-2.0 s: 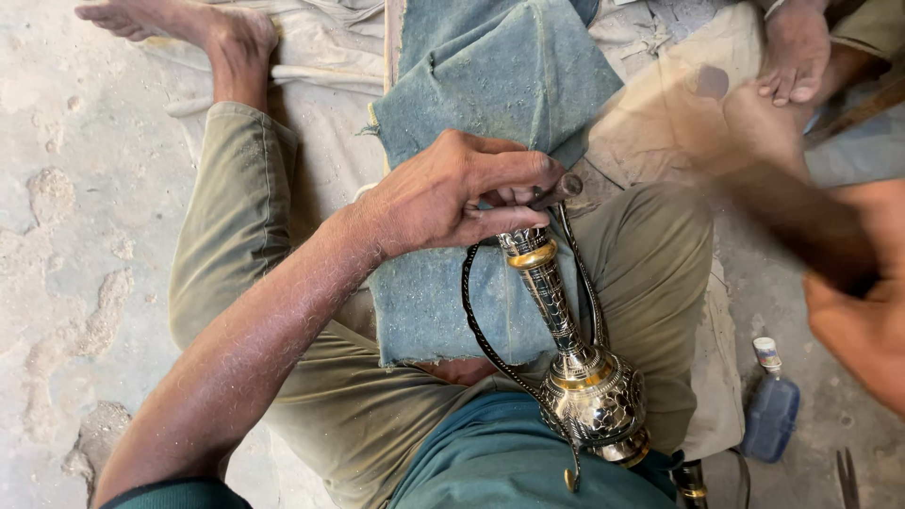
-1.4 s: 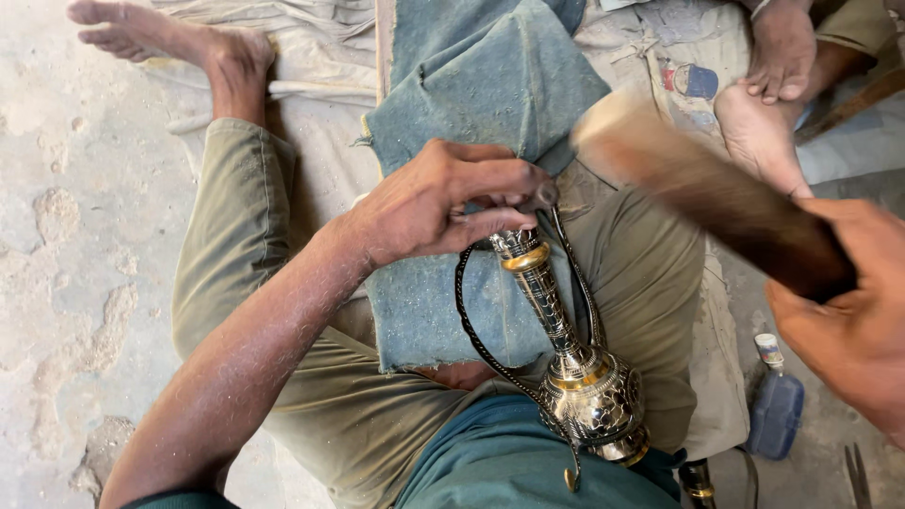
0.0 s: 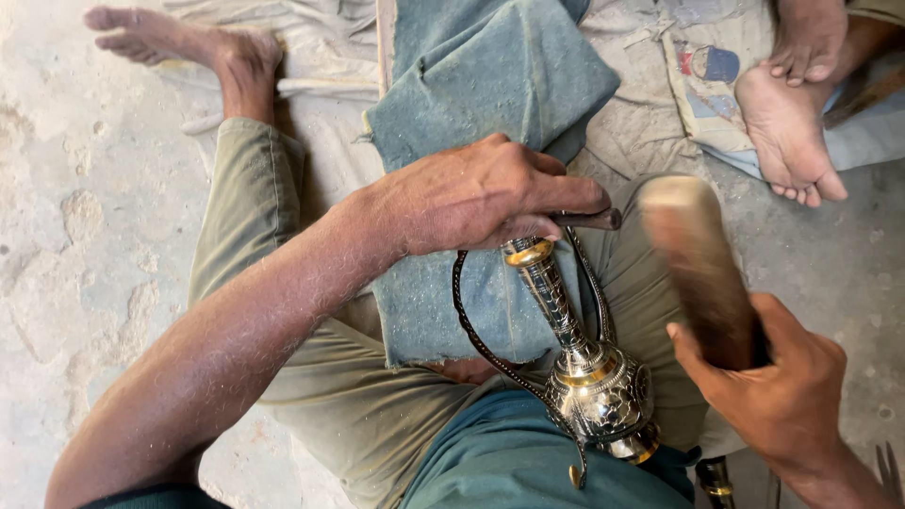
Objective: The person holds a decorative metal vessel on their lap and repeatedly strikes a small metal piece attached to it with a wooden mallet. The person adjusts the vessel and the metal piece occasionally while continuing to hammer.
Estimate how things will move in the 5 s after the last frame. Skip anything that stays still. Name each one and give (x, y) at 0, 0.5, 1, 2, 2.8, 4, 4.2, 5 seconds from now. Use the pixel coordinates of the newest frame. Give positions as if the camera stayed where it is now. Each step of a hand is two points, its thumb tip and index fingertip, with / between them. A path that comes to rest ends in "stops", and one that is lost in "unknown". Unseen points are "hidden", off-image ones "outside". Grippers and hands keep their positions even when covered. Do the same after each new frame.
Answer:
wooden mallet stick: (703, 276) (803, 292) (820, 358) (688, 289) (680, 293) (812, 263) (772, 205) (812, 201)
small metal chisel: (587, 219) (591, 230) (595, 234) (585, 235) (586, 238) (564, 178) (578, 195) (584, 192)
left hand: (564, 242)/(606, 200) (564, 251)/(613, 213) (558, 251)/(612, 218) (562, 252)/(613, 220) (560, 254)/(614, 224) (552, 218)/(557, 172) (564, 220)/(582, 169) (562, 226)/(597, 162)
right hand: (685, 335)/(727, 321) (684, 330)/(721, 328) (696, 334)/(722, 337) (684, 337)/(707, 339) (677, 341)/(707, 331) (725, 333)/(750, 292) (698, 317)/(716, 289) (752, 297)/(769, 264)

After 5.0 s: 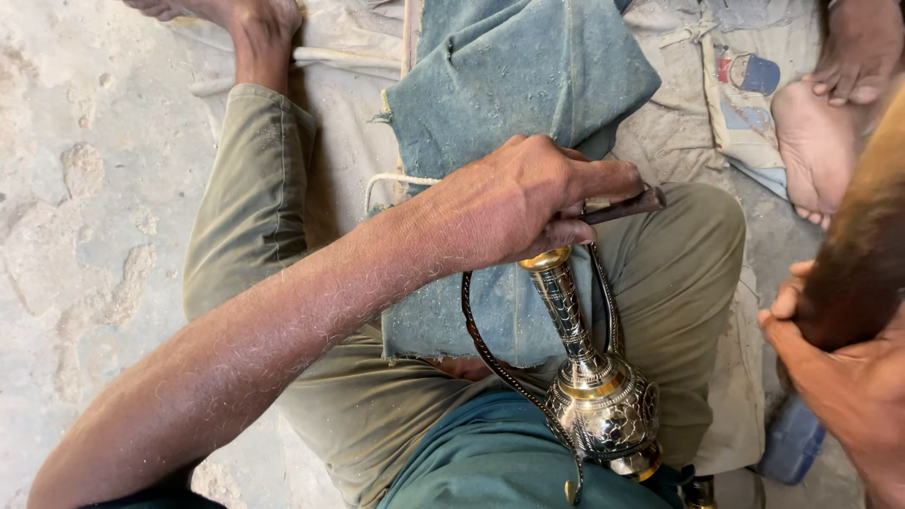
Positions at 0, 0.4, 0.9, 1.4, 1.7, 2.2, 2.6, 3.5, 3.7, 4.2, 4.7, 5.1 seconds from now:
wooden mallet stick: (863, 233) (860, 274) (773, 246) (804, 226) (840, 214) (759, 240) (768, 242) (877, 290) (883, 295) (730, 231) (709, 236) (692, 240)
small metal chisel: (622, 208) (621, 214) (623, 211) (615, 214) (618, 213) (613, 211) (614, 209) (619, 205) (617, 209) (524, 94) (521, 212) (508, 116)
engraved metal ewer: (590, 378) (588, 376) (588, 374) (588, 374) (591, 373) (588, 377) (590, 374) (596, 375) (601, 375) (595, 357) (573, 344) (578, 342)
left hand: (593, 241)/(642, 177) (595, 244)/(646, 180) (590, 247)/(640, 181) (593, 244)/(643, 186) (580, 245)/(632, 183) (589, 243)/(636, 184) (591, 240)/(634, 181) (600, 242)/(640, 181) (592, 241)/(630, 186) (537, 178)/(512, 145) (541, 261)/(526, 214) (538, 186)/(518, 148)
right hand: (779, 326)/(803, 295) (770, 314)/(794, 294) (776, 323)/(792, 290) (782, 328)/(799, 298) (785, 320)/(802, 298) (774, 324)/(791, 297) (774, 326)/(791, 297) (794, 306)/(814, 299) (818, 305)/(837, 295) (723, 316)/(734, 293) unknown

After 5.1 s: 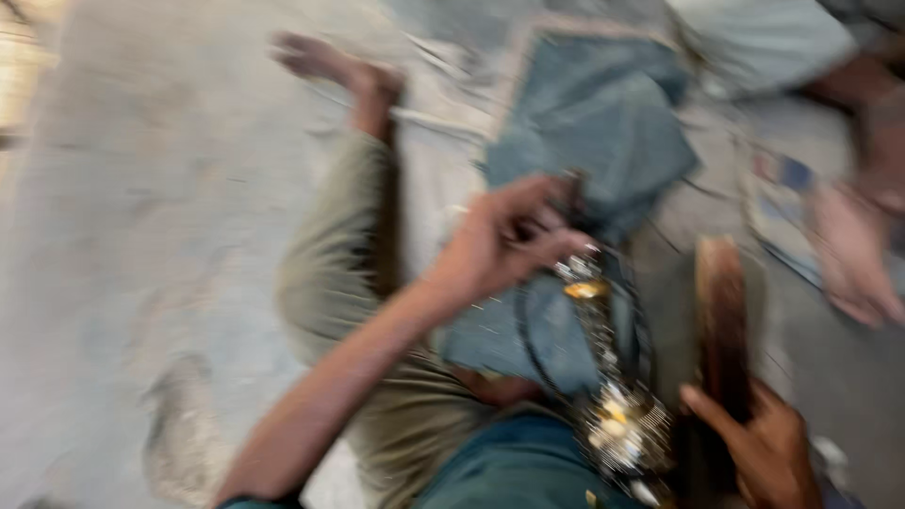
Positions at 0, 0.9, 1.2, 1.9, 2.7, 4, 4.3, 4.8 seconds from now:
wooden mallet stick: (723, 332) (851, 286) (795, 285) outside (758, 288) outside outside outside
small metal chisel: (573, 195) (628, 232) (623, 227) (623, 232) (624, 247) (633, 246) (634, 251) (634, 257)
engraved metal ewer: (612, 392) (635, 404) (635, 411) (632, 409) (634, 409) (628, 412) stops
left hand: (591, 252)/(577, 221) (622, 269)/(621, 237) (621, 265)/(612, 234) (615, 270)/(616, 234) (621, 277)/(634, 233) (616, 282)/(632, 237) (615, 284)/(633, 242) (617, 287)/(637, 243)
right hand: (694, 394)/(703, 377) (823, 399)/(840, 337) (856, 358)/(838, 261) (818, 336)/(822, 290) (814, 333)/(829, 322) (857, 396)/(871, 393) (860, 417)/(871, 410) (868, 431)/(879, 419)

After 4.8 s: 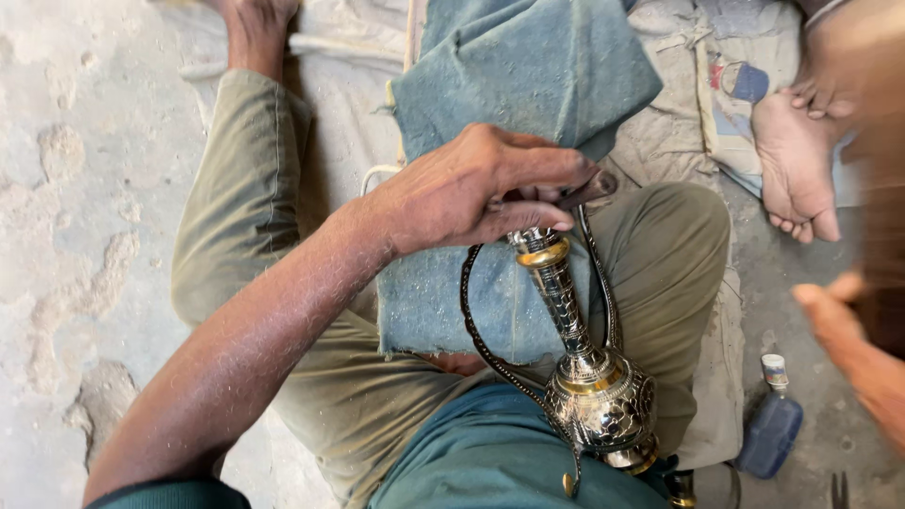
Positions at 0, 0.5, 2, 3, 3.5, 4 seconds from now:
wooden mallet stick: (877, 184) (895, 304) (852, 122) (731, 183) (717, 161) (892, 169)
small metal chisel: (585, 192) (581, 202) (576, 145) (566, 159) (568, 165) (575, 158)
left hand: (568, 231)/(588, 175) (562, 238)/(582, 188) (570, 193)/(575, 135) (565, 197)/(567, 143) (565, 205)/(569, 152) (565, 202)/(566, 154)
right hand: (809, 318)/(818, 304) (809, 326)/(817, 307) (784, 234)/(789, 207) (785, 257)/(784, 209) (770, 261)/(781, 232) (771, 263)/(784, 232)

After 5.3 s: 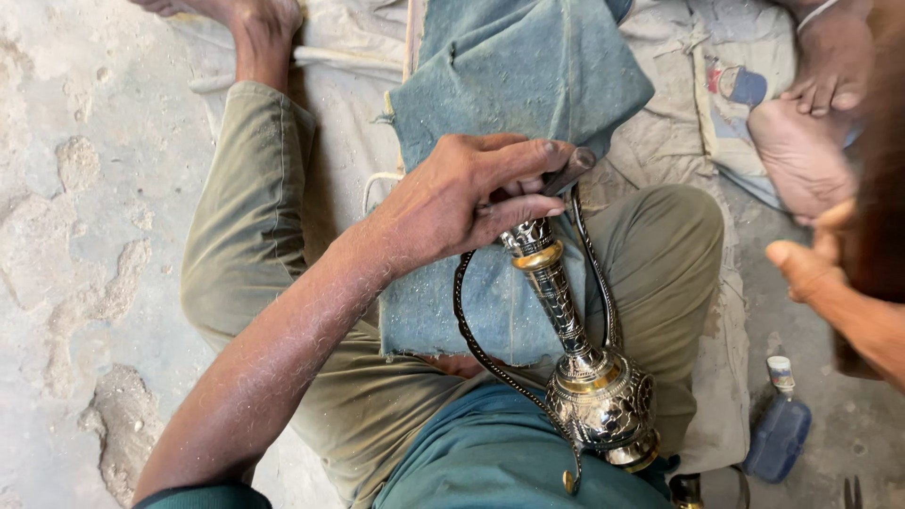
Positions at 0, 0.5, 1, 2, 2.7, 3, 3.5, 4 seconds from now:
wooden mallet stick: (880, 184) (838, 152) (878, 291) (728, 214) (790, 302) (673, 286) (757, 203) (753, 194)
small metal chisel: (567, 173) (561, 189) (563, 195) (580, 191) (590, 215) (585, 223) (580, 178) (581, 184)
left hand: (553, 217)/(569, 156) (550, 225)/(568, 169) (550, 228)/(572, 174) (567, 222)/(588, 164) (567, 244)/(602, 197) (570, 248)/(602, 205) (566, 209)/(594, 148) (564, 211)/(594, 149)
right hand: (766, 271)/(795, 265) (781, 278)/(808, 275) (750, 307)/(783, 280) (776, 298)/(794, 289) (696, 334)/(718, 326) (676, 340)/(700, 337) (699, 300)/(719, 288) (713, 289)/(731, 272)

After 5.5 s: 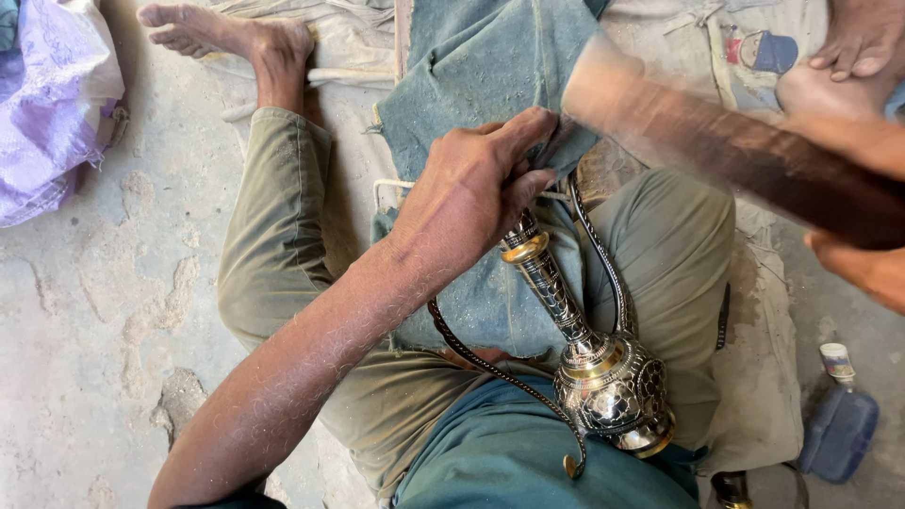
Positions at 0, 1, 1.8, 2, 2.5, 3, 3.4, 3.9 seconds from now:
wooden mallet stick: (735, 148) (729, 153) (736, 154) (742, 150) (739, 181) (734, 187) (769, 174) (788, 178)
small metal chisel: (552, 144) (545, 151) (550, 155) (555, 149) (557, 165) (558, 170) (563, 169) (540, 165)
left hand: (551, 179)/(550, 127) (544, 186)/(544, 131) (546, 192)/(546, 138) (549, 191)/(551, 132) (552, 200)/(562, 138) (553, 205)/(565, 144) (549, 207)/(564, 146) (553, 208)/(513, 178)
right hand: (785, 224)/(805, 224) (772, 232)/(786, 209) (782, 232)/(791, 207) (783, 236)/(793, 210) (774, 239)/(787, 207) (764, 256)/(792, 207) (794, 275)/(812, 270) (742, 296)/(767, 277)

